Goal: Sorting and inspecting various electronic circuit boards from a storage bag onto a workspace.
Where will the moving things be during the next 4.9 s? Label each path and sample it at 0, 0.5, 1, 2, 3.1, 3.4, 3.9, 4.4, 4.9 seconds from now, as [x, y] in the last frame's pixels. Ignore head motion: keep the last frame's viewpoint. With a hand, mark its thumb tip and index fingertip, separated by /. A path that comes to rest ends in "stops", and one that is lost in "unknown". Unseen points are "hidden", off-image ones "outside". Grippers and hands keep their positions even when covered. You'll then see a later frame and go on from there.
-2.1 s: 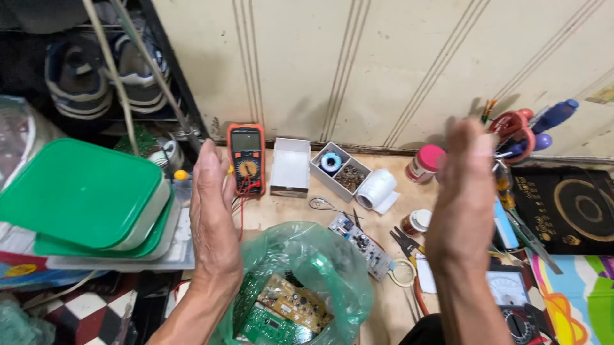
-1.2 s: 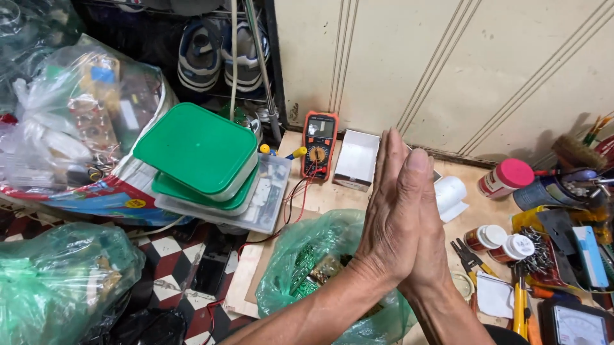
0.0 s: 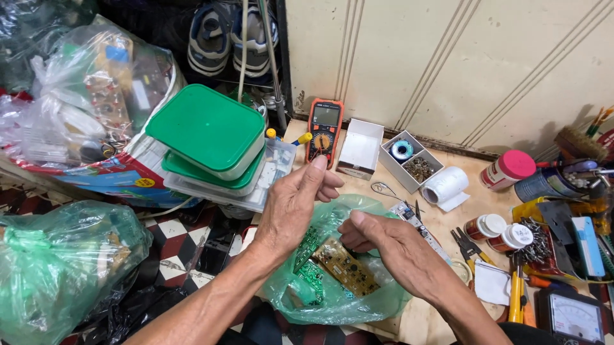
open green plastic bag: [338, 264] [351, 252] [348, 250] [356, 264] [356, 264] [356, 264] [346, 257] [344, 257] [349, 255]
yellow rectangular circuit board: [345, 266] [345, 266] [342, 261] [359, 232] [363, 231] [376, 223] [340, 277] [331, 278] hidden
left hand: [319, 164]/[339, 188] [322, 266]/[330, 245] [334, 273]/[331, 246] [320, 240]/[310, 217] [319, 234]/[316, 223] [306, 237]/[321, 235] [351, 317]/[338, 310] [330, 309]/[313, 316] [301, 236]/[320, 195]
right hand: [361, 214]/[345, 242] [385, 244]/[382, 210] [363, 276]/[361, 246] [390, 254]/[392, 217] [385, 255]/[397, 216] [406, 252]/[418, 213] [377, 303]/[382, 278] [351, 263]/[358, 266] [354, 259]/[347, 250]

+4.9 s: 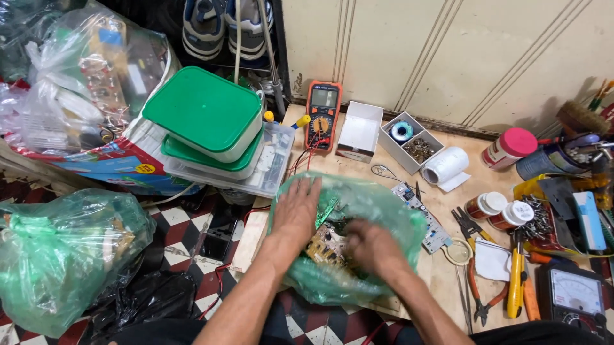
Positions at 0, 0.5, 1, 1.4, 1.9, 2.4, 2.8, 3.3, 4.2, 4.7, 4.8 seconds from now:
open green plastic bag: [345, 238] [354, 239] [262, 277] outside [101, 338] [138, 317] [171, 314] [152, 335] [150, 337] [167, 324] [163, 319]
long brown circuit board with ribbon cable: hidden hidden hidden hidden hidden hidden hidden hidden [178, 309] [272, 146] [351, 154]
clear plastic bag: hidden hidden [166, 282] [166, 282] [166, 282] [120, 297] [117, 320] [117, 320] hidden hidden hidden
left hand: [298, 221]/[316, 180] [265, 232]/[256, 213] [96, 284]/[136, 263] outside outside [146, 323]/[154, 310] [156, 315]/[148, 295] [147, 327]/[147, 317] [139, 333]/[145, 314] [177, 338]/[160, 325] [178, 336]/[159, 325]
right hand: [351, 242]/[344, 233] [380, 212]/[400, 172] [345, 234]/[388, 167] [200, 256]/[184, 194] [179, 254]/[139, 210] [153, 299]/[134, 298] [210, 323]/[204, 323] outside/[173, 310] [191, 313]/[184, 319] [301, 158]/[292, 159] [370, 154]/[355, 140]

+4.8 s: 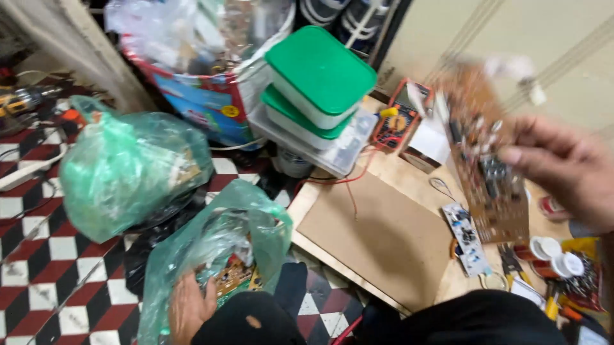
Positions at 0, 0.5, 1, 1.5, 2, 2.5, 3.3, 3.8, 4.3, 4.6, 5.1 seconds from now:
open green plastic bag: [216, 261] [233, 234] [233, 234] [233, 234] [233, 234] [233, 234] [233, 234] [233, 234] [233, 234] [217, 278] [232, 279]
long brown circuit board with ribbon cable: [485, 153] [417, 221] [418, 221] [420, 227] [417, 227] [413, 228] [413, 228] [408, 230] stops
clear plastic bag: [211, 247] [211, 247] [211, 247] [211, 247] [211, 247] [211, 247] [211, 247] [211, 247] [211, 247] [211, 247] [204, 268]
left hand: [212, 282]/[197, 266] [227, 301]/[218, 286] [381, 243]/[379, 230] [387, 219]/[396, 199] [383, 227]/[388, 217] [376, 236]/[387, 216] [371, 242]/[380, 221] [366, 245]/[378, 224] [228, 271]/[231, 263] [209, 269]/[193, 241] [231, 277]/[219, 274]
right hand: [511, 158]/[494, 142] [438, 216]/[428, 202] [432, 263]/[456, 249] [438, 259]/[450, 245] [440, 256]/[453, 240] [439, 258]/[450, 240] [438, 256]/[448, 240] [437, 259]/[447, 243] [437, 220]/[444, 205] [281, 267]/[271, 240] [253, 253]/[242, 242]

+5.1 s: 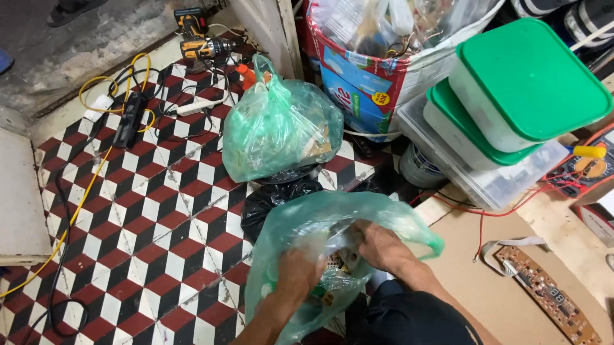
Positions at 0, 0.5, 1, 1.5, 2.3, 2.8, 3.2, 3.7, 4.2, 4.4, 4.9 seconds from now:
open green plastic bag: [326, 259] [322, 259] [323, 259] [337, 261] [344, 255] [341, 266] [335, 267] [339, 269] [341, 267] [342, 267] [349, 271]
narrow green-backed circuit board: hidden hidden hidden hidden [359, 251] [348, 250] [330, 261] [340, 261] [297, 264] stops
clear plastic bag: [317, 240] [310, 239] [318, 253] [336, 252] [367, 293] [344, 290] [343, 308] [348, 302] [350, 290] stops
left hand: [325, 256]/[313, 248] [299, 235]/[296, 239] [288, 258]/[288, 261] [327, 263]/[320, 271] [348, 299]/[361, 295] [321, 256]/[304, 272] [301, 269]/[294, 272] [318, 259]/[314, 257] [355, 224]/[359, 228] [343, 229]/[355, 220] [357, 203]/[355, 196]
right hand: [360, 245]/[350, 229] [353, 236]/[356, 228] [368, 231]/[347, 229] [370, 220]/[349, 220] [371, 265]/[355, 260] [367, 301]/[339, 272] [365, 301]/[345, 308] [374, 291]/[356, 296] [370, 256]/[367, 256] [390, 244]/[389, 255] [393, 248]/[401, 275]

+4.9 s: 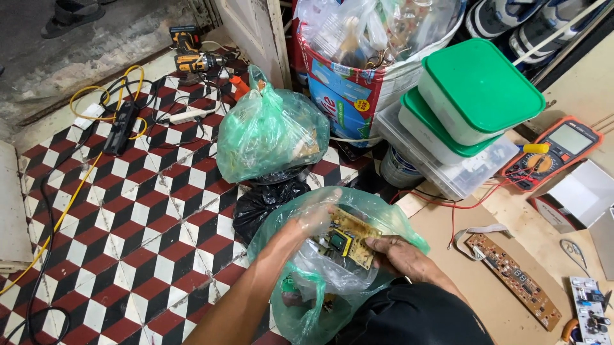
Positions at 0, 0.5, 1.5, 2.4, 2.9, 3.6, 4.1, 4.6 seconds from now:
open green plastic bag: [331, 261] [330, 258] [329, 256] [331, 221] [331, 228] [315, 220] [306, 223] [313, 223]
clear plastic bag: [331, 266] [332, 276] [319, 251] [318, 188] [316, 194] stops
left hand: [337, 195]/[336, 192] [322, 245]/[320, 238] [295, 265]/[289, 229] [311, 219]/[314, 204] [294, 230]/[301, 210] [272, 263]/[270, 242] [273, 236]/[276, 222] [281, 230]/[278, 231]
right hand: [371, 239]/[378, 264] [362, 242]/[363, 253] [388, 223]/[377, 206] [348, 247]/[335, 236] [348, 284]/[344, 284] [336, 226]/[324, 189] [336, 211]/[337, 179] [341, 218]/[336, 189]

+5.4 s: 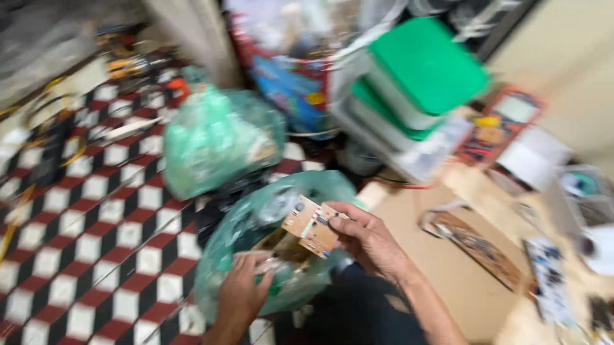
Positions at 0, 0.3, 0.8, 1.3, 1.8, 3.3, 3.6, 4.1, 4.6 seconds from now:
open green plastic bag: [273, 244] [389, 199] stops
small square tan circuit board: [315, 226] [441, 232] [480, 278] [486, 285] [486, 285] [486, 285] [489, 286] [494, 289] [499, 292]
deep plastic container with green lid: [427, 72] [427, 72] [427, 72] [427, 72] [427, 72] [425, 72] [419, 77] [450, 161] [409, 284]
left hand: [270, 271]/[264, 259] [316, 227]/[316, 216] outside [526, 228]/[520, 225] [553, 238]/[552, 235] [410, 52]/[373, 44] [406, 60]/[375, 59] [439, 153]/[406, 132] [388, 265]/[382, 243]
right hand: [338, 224]/[325, 209] [474, 251]/[467, 230] [515, 297]/[513, 284] outside outside [555, 150]/[513, 155] [492, 90]/[476, 99] [566, 190]/[527, 175] [501, 306]/[532, 293]

